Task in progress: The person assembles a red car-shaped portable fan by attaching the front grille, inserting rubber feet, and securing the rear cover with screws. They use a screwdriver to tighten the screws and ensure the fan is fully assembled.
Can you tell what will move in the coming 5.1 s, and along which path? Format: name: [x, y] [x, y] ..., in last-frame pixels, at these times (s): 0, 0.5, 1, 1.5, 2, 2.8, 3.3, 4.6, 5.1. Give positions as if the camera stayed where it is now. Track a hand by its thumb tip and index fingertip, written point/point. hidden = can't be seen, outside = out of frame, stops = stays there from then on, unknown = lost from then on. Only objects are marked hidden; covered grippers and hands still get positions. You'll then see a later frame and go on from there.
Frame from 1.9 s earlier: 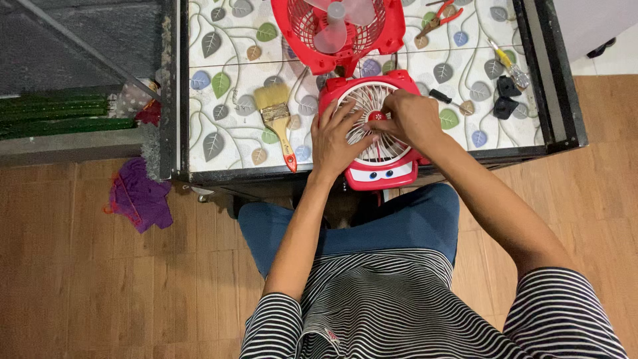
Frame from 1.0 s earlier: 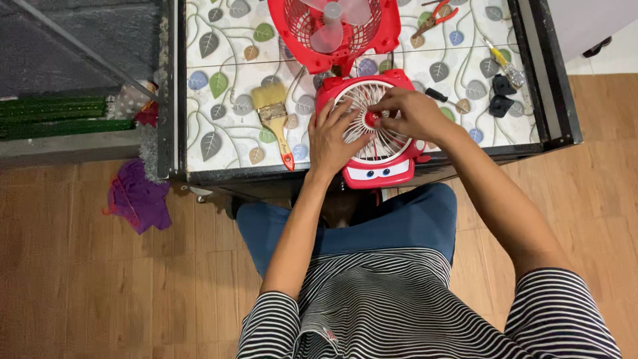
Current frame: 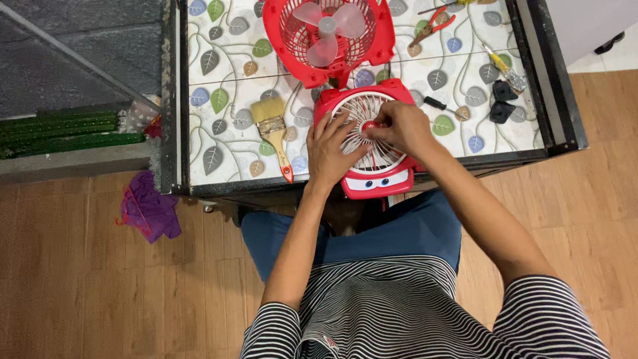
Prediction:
red car-faced fan front cover with white grille: [369, 136] [368, 139] [372, 150] [393, 146] [462, 129] [492, 122] [482, 130] [369, 146] [345, 104]
red fan rear housing with blades: [328, 30] [328, 30] [328, 30] [328, 30] [327, 33] [334, 104] [338, 114] [344, 116] [344, 116]
left hand: [371, 149]/[354, 123] [368, 151]/[353, 124] [342, 169]/[324, 147] [346, 175]/[320, 153] [293, 75]/[291, 69] [292, 155]/[293, 141] [291, 164]/[286, 147] [294, 189]/[283, 160] [298, 160]/[273, 139]
right hand: [365, 134]/[382, 124] [369, 136]/[387, 132] [411, 179]/[430, 161] [433, 187]/[460, 155] [500, 179]/[528, 151] [553, 160]/[556, 137] [561, 150]/[545, 120] [424, 192]/[448, 149] [407, 117]/[414, 81]

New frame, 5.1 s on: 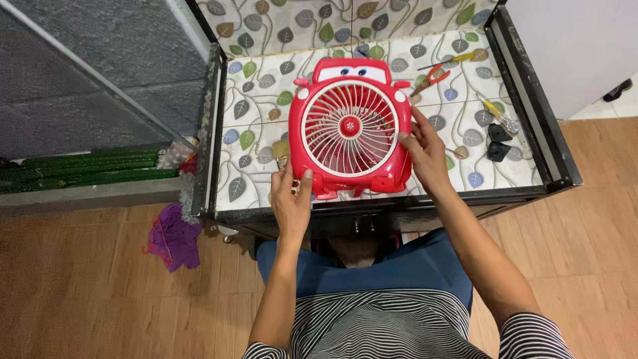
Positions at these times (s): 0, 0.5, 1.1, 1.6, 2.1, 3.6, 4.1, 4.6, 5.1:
red fan rear housing with blades: [349, 136] [349, 136] [349, 136] [349, 136] [349, 136] [349, 136] [360, 103] [359, 103] [356, 117]
left hand: [310, 171]/[290, 154] [320, 176]/[300, 160] [317, 174]/[300, 161] [306, 172]/[298, 163] [313, 176]/[302, 166] [302, 163]/[297, 156] [306, 152]/[312, 148] [308, 152]/[311, 144] [301, 152]/[313, 156]
right hand: [404, 136]/[410, 108] [402, 135]/[407, 116] [397, 131]/[402, 113] [401, 128]/[402, 112] [403, 122]/[403, 107] [399, 129]/[404, 110] [408, 127]/[396, 124] [411, 126]/[398, 115] [406, 126]/[395, 120]

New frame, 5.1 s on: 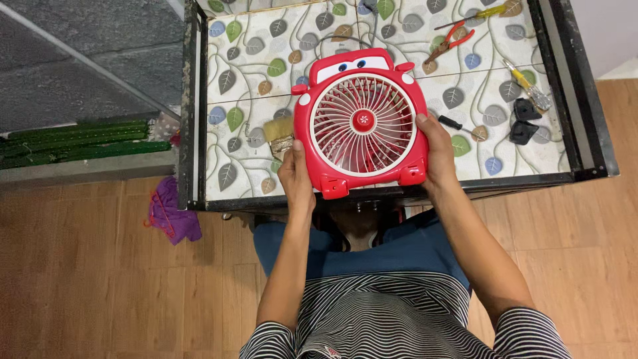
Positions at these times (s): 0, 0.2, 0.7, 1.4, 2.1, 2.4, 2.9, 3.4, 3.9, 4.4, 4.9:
black rubber foot: [526, 110] [526, 110] [526, 110] [526, 110] [519, 113] [531, 126] [386, 218] [396, 218] [429, 184] [405, 188] [339, 186]
black rubber foot: [522, 133] [522, 133] [522, 133] [522, 133] [520, 133] [536, 155] [379, 225] [377, 224] [323, 221] [302, 211] [319, 198]
left hand: [296, 146]/[310, 147] [292, 139]/[309, 146] [294, 139]/[310, 139] [294, 166]/[287, 148] [332, 203]/[294, 178] [330, 222]/[330, 209] [368, 221]/[385, 208] [384, 225]/[386, 215] [341, 211]/[325, 192] [302, 206]/[304, 192] [323, 188]/[322, 170]
right hand: [421, 115]/[408, 105] [419, 115]/[409, 102] [420, 116]/[410, 102] [455, 136]/[458, 119] [510, 129]/[524, 120] [523, 142]/[528, 143] [377, 239]/[385, 232] [395, 238]/[416, 222] [425, 202]/[449, 179] [400, 207]/[419, 185] [333, 205]/[342, 182]

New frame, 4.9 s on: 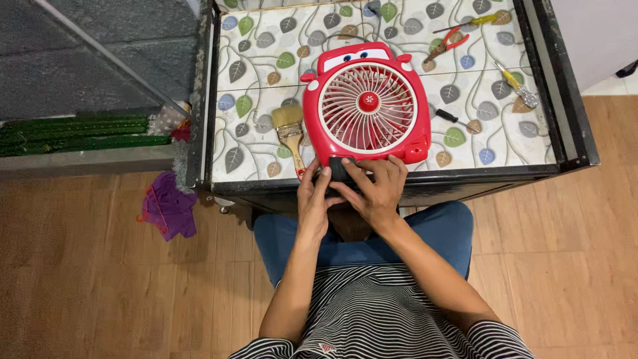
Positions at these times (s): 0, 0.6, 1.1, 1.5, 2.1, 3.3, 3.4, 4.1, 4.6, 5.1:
black rubber foot: [321, 182] [323, 182] [326, 185] [325, 184] [320, 179] [361, 214] [366, 209] [413, 194] [422, 181] [410, 151]
left hand: [326, 170]/[324, 156] [328, 167]/[326, 154] [328, 166]/[328, 155] [329, 165]/[329, 154] [337, 168]/[328, 155] [364, 214]/[357, 188] [370, 212]/[367, 186] [394, 200]/[396, 193] [405, 200]/[404, 189] [374, 166]/[390, 165]
right hand: [336, 183]/[346, 159] [345, 179]/[346, 159] [347, 180]/[343, 162] [348, 180]/[343, 162] [350, 180]/[342, 162] [366, 238]/[362, 206] [370, 231]/[369, 202] [425, 193]/[416, 191] [412, 196]/[425, 173] [409, 168]/[407, 143]

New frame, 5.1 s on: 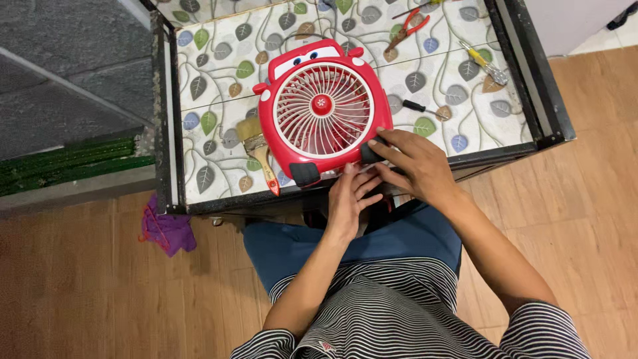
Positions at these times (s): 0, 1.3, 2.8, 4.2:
left hand: [347, 167]/[367, 162] [344, 162]/[363, 160] [343, 153]/[366, 155] [325, 178]/[272, 148]
right hand: [380, 167]/[373, 142] [388, 159]/[376, 139] [379, 163]/[368, 149] [375, 168]/[397, 118]

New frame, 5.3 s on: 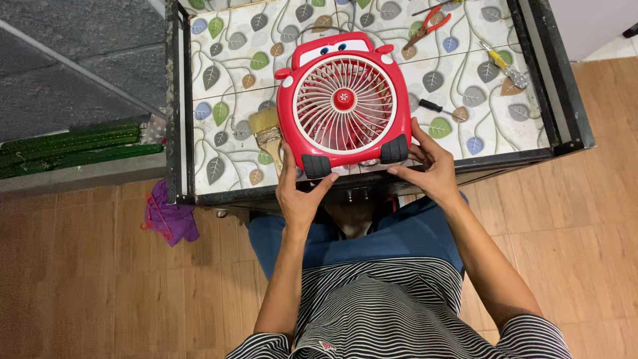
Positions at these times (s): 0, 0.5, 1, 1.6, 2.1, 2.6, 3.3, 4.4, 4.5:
red car-faced fan front cover with white grille: [343, 101] [342, 103] [345, 104] [352, 76] [354, 81] [358, 81] [346, 85] [339, 85] [339, 85]
red fan rear housing with blades: [343, 105] [342, 107] [345, 108] [353, 76] [368, 70] [388, 54] [389, 67] [378, 66] [377, 65]
black rubber foot: [316, 167] [317, 170] [319, 171] [316, 148] [313, 130] [311, 114] hidden hidden hidden
black rubber foot: [394, 151] [393, 154] [395, 154] [388, 144] [378, 155] [367, 152] hidden hidden hidden
left hand: [336, 175]/[285, 143] [310, 168]/[284, 145] [310, 164]/[289, 143] [308, 142]/[287, 109] [311, 125]/[296, 89] [327, 134]/[300, 95] [353, 159]/[316, 105] [367, 158]/[338, 118] [366, 157]/[340, 119]
right hand: [392, 168]/[413, 120] [408, 149]/[415, 121] [408, 126]/[400, 115] [409, 122]/[414, 93] [393, 143]/[416, 117] [379, 150]/[408, 128] [365, 155]/[390, 132] [378, 125]/[380, 100] [375, 126]/[377, 101]

